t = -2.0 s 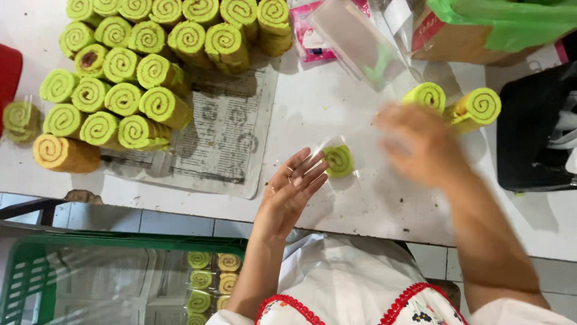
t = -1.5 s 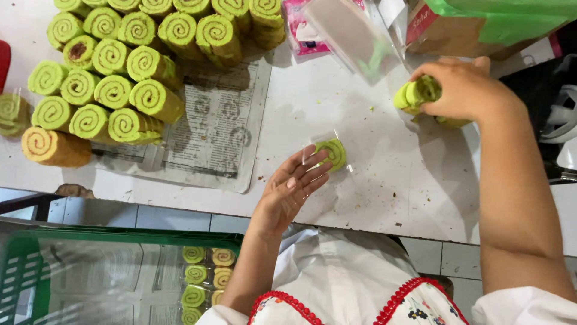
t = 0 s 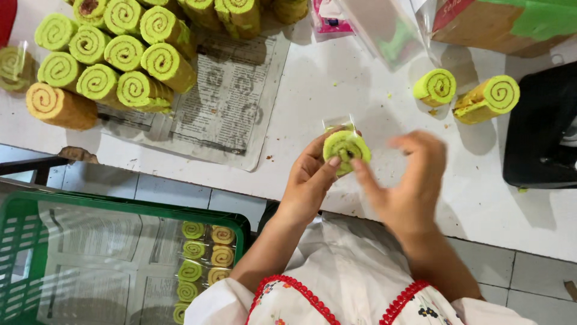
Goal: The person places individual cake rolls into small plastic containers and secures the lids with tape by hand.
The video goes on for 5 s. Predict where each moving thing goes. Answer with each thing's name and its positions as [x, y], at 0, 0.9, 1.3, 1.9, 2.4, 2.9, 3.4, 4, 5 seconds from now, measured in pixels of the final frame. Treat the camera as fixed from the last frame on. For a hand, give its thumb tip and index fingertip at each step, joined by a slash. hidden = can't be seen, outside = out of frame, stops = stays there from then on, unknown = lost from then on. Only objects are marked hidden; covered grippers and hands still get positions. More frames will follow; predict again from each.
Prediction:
green cake roll slice: [346, 151] [338, 151] [351, 175] [341, 153] [345, 160] [353, 158] [386, 163] [387, 163] [366, 169]
clear plastic wrapper: [343, 157] [340, 154] [352, 177] [346, 152] [345, 158] [356, 160] [390, 165] [390, 165] [367, 171]
left hand: [338, 158]/[339, 128] [341, 162]/[322, 126] [353, 181]/[335, 129] [346, 161]/[339, 149] [354, 171]/[345, 162] [356, 165]/[353, 150] [384, 169]/[380, 160] [389, 171]/[384, 156] [369, 180]/[364, 167]
right hand: [354, 159]/[395, 143] [344, 180]/[350, 163] [359, 172]/[346, 148] [347, 176]/[356, 156] [364, 158]/[362, 152] [415, 148]/[417, 134] [563, 172]/[557, 174] [557, 190]/[556, 198] [382, 182]/[388, 117]

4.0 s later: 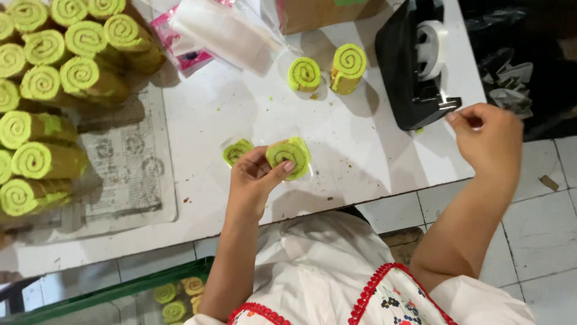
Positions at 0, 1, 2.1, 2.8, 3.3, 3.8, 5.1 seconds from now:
green cake roll slice: [288, 159] [259, 176] [219, 155] stops
green cake roll slice: [305, 73] [305, 73] [305, 73] [305, 73] [305, 73] [305, 73] [241, 164]
clear plastic wrapper: [292, 159] [250, 183] [204, 156] stops
clear plastic wrapper: hidden hidden hidden [221, 24] [212, 94] [209, 173] [212, 185]
left hand: [292, 165]/[285, 153] [270, 184]/[262, 173] [175, 181]/[170, 167] [176, 178]/[174, 166] [160, 185]/[176, 154] [199, 188]/[208, 154] [161, 189]/[225, 144]
right hand: [450, 116]/[454, 123] [275, 183]/[247, 125] [243, 58]/[241, 36] [244, 56]/[249, 57] [216, 85]/[211, 82] [287, 108]/[278, 84] [257, 197]/[212, 156]

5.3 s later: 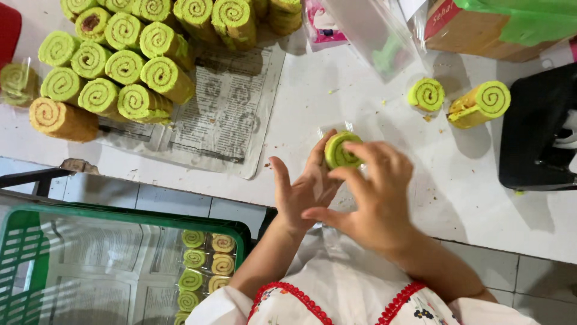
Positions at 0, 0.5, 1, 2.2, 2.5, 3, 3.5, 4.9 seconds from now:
green cake roll slice: [343, 151] [335, 154] [334, 158] [352, 156] [346, 154] [353, 170] [368, 172] [397, 182]
clear plastic wrapper: [330, 176] [336, 159] [344, 158] [354, 155] [347, 152] [355, 170] [369, 173] [398, 183]
left hand: [271, 158]/[335, 132] [331, 160]/[329, 134] [332, 163]/[323, 132] [350, 185]/[327, 134] [347, 168]/[341, 156] [356, 179]/[348, 167] [358, 176]/[356, 168] [386, 183]/[384, 173]
right hand: [304, 214]/[335, 177] [342, 163]/[361, 166] [363, 152]/[373, 170] [366, 165]/[365, 141] [347, 177]/[363, 150] [368, 166]/[369, 155] [526, 156]/[528, 149] [474, 211]/[503, 177]

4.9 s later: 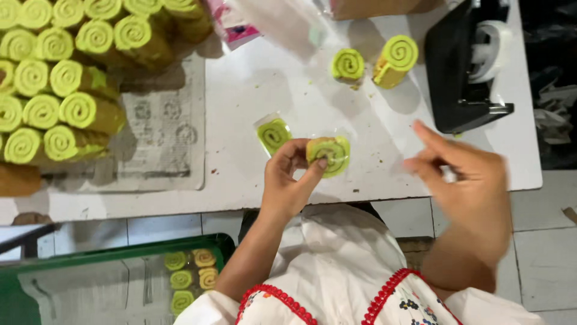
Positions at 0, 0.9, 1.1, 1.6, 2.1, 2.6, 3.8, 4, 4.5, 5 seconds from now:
green cake roll slice: [328, 155] [262, 135] [257, 126] stops
green cake roll slice: [347, 65] [347, 65] [347, 65] [347, 65] [347, 65] hidden [323, 66] [257, 146] [236, 143] [224, 144]
clear plastic wrapper: [330, 155] [248, 137] [237, 123] stops
clear plastic wrapper: hidden hidden hidden hidden [269, 4] outside [228, 165] [241, 171] [240, 172] [232, 169]
left hand: [322, 159]/[320, 150] [225, 152]/[214, 134] [212, 151]/[205, 137] [220, 143]/[220, 131] [215, 143]/[216, 130] [204, 147]/[209, 132] [192, 173]/[241, 124] [205, 173]/[259, 125] [186, 178]/[241, 126] [165, 196]/[221, 128]
right hand: [406, 163]/[419, 124] [286, 131]/[302, 133] [296, 98]/[306, 96] [286, 39]/[291, 43] [289, 23]/[294, 24] outside [330, 87]/[314, 51] [273, 158]/[240, 146] [223, 202]/[232, 182] [219, 213]/[230, 188]

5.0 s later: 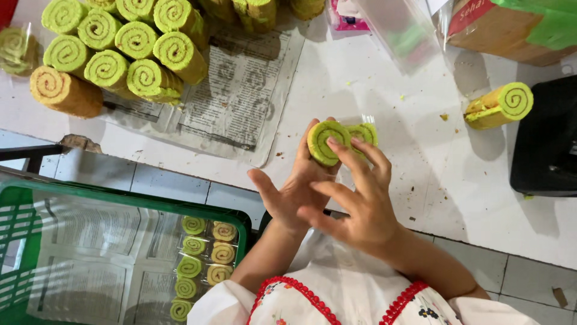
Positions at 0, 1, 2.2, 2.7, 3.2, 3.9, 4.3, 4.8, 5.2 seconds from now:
green cake roll slice: [328, 142] [327, 140] [339, 157] [340, 157] [346, 153] [357, 146] [358, 148] [381, 153] [420, 159]
clear plastic wrapper: [320, 167] [319, 168] [341, 161] [343, 157] [347, 151] [356, 143] [357, 144] [380, 153] [416, 159]
left hand: [249, 173]/[317, 122] [280, 161]/[315, 119] [344, 162]/[322, 125] [338, 161]/[324, 123] [348, 158]/[326, 117] [345, 158]/[312, 122] [353, 163]/[319, 123] [373, 162]/[351, 120] [409, 166]/[392, 122]
right hand: [300, 208]/[314, 186] [320, 183]/[325, 182] [351, 161]/[362, 176] [358, 168]/[359, 164] [354, 146]/[354, 140] [369, 137]/[374, 133] [366, 141]/[377, 132] outside [569, 180]/[569, 181]

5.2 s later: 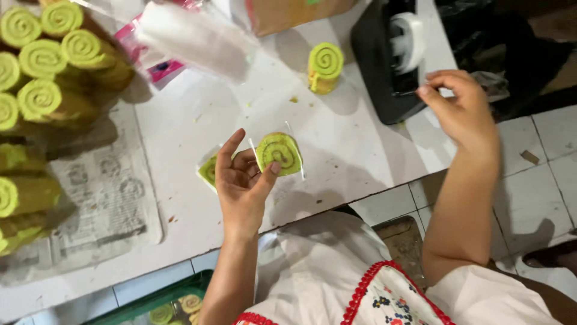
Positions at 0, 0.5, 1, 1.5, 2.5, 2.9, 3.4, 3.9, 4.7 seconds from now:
green cake roll slice: [279, 153] [304, 148] [287, 169] [261, 180] [227, 160] [212, 171] outside outside outside
clear plastic wrapper: [279, 153] [304, 149] [287, 169] [261, 180] [226, 159] [210, 170] outside outside outside
left hand: [274, 165]/[242, 133] [297, 158]/[266, 124] [290, 181]/[249, 147] [268, 195]/[223, 161] [227, 169]/[218, 168] [218, 177]/[199, 167] outside outside outside
right hand: [422, 89]/[424, 89] [426, 115]/[431, 117] [328, 179]/[321, 120] [268, 188]/[276, 110] [234, 155]/[248, 158] [241, 162]/[241, 153] outside/[131, 313] outside/[147, 299] [152, 323]/[169, 276]

